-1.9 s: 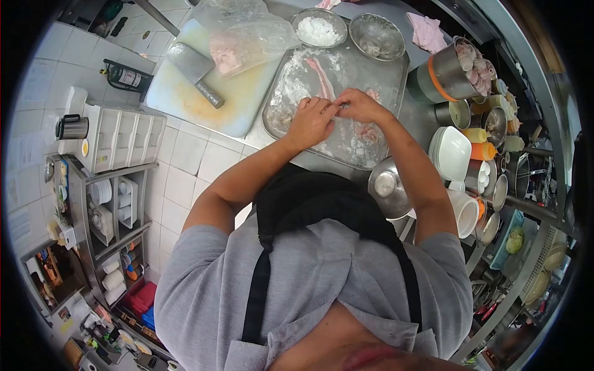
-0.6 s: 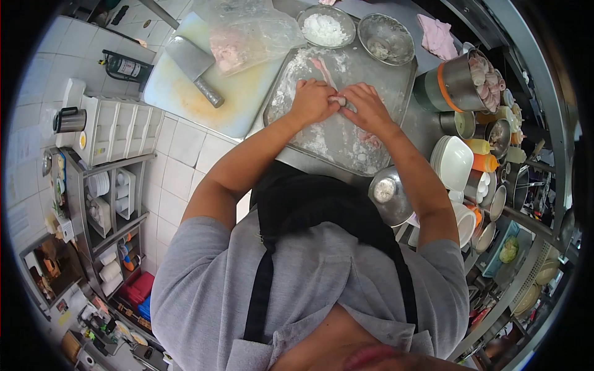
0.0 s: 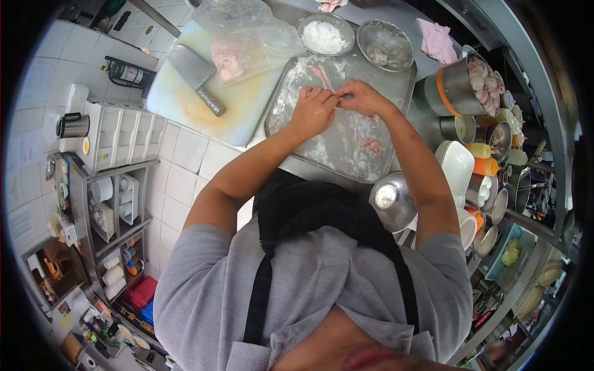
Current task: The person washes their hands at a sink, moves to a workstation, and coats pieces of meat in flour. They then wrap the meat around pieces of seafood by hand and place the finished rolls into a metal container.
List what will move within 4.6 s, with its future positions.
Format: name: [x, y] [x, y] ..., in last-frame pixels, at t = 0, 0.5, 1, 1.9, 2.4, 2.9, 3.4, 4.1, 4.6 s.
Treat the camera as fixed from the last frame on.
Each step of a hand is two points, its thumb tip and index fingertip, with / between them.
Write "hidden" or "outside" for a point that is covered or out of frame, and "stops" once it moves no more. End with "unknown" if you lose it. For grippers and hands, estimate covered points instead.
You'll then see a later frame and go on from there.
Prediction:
meat strip wrapped around seafood: [334, 96] [336, 96] [326, 93] [336, 99] [332, 95] [331, 89] [327, 81] [324, 70] [347, 103]
left hand: [333, 112]/[340, 101] [332, 102]/[333, 93] [289, 105]/[294, 89] [325, 106]/[331, 95] [328, 103]/[330, 93] [329, 97]/[329, 87] [327, 91]/[330, 76] [318, 78]/[321, 63] [335, 100]/[343, 89]
right hand: [340, 104]/[337, 97] [343, 95]/[337, 86] [316, 43]/[311, 33] [346, 101]/[340, 86] [340, 101]/[336, 89] [341, 99]/[335, 84] [334, 84]/[328, 75] [325, 73]/[322, 67] [345, 116]/[351, 94]

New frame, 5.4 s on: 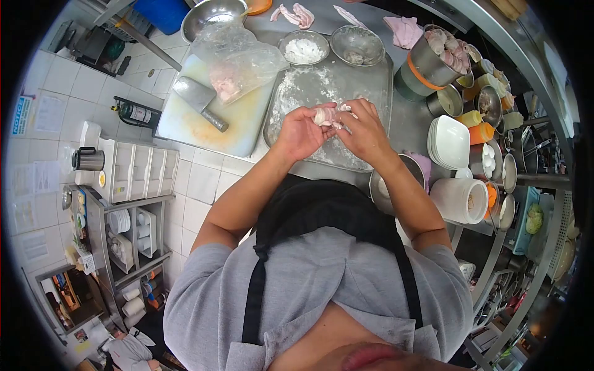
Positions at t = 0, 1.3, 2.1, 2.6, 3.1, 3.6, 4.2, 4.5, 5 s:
meat strip wrapped around seafood: [325, 117] [327, 131] [323, 128] [327, 143] [370, 118] stops
small pink meat scrap: [359, 105] [359, 105] [359, 105] [359, 105] [359, 105] [359, 102] [363, 89] [355, 99] [371, 95]
left hand: [311, 103]/[335, 103] [305, 102]/[336, 123] [305, 102]/[330, 120] [313, 115]/[323, 114] [302, 109]/[299, 105] [295, 113]/[294, 111] [337, 106]/[332, 92] [338, 93]/[338, 90] [244, 121]/[247, 116]
right hand: [339, 130]/[337, 114] [327, 114]/[328, 101] [322, 122]/[322, 120] [326, 154]/[324, 133] [369, 126]/[377, 114] [362, 101]/[362, 96] [361, 89]/[360, 87] [356, 89]/[354, 87] [361, 109]/[361, 104]

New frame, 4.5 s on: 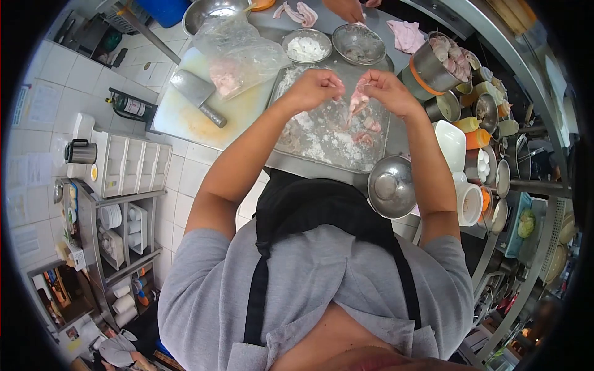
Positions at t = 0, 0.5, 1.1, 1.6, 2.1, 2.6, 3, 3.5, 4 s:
small pink meat scrap: [357, 100] [371, 97] [376, 100] stops
clear plastic bag of meat: [239, 59] [239, 59] [239, 59] [239, 59] [239, 59] [239, 68] [236, 71] [227, 63] [241, 66]
long pink meat strip: hidden hidden hidden hidden hidden hidden hidden [198, 41] [275, 105]
left hand: [342, 94]/[342, 91] [245, 117]/[248, 113] [222, 123]/[227, 120] [193, 120]/[198, 116] [184, 103]/[187, 99] [185, 82]/[188, 75] [188, 65]/[190, 55] [172, 45]/[173, 34] [274, 99]/[276, 100]
right hand: [361, 90]/[358, 88] [362, 110]/[363, 105] [377, 113]/[382, 106] [307, 66]/[310, 58] [208, 14]/[208, 10] [222, 62]/[232, 60] [218, 52]/[225, 48] [202, 23]/[205, 19] [283, 101]/[294, 95]

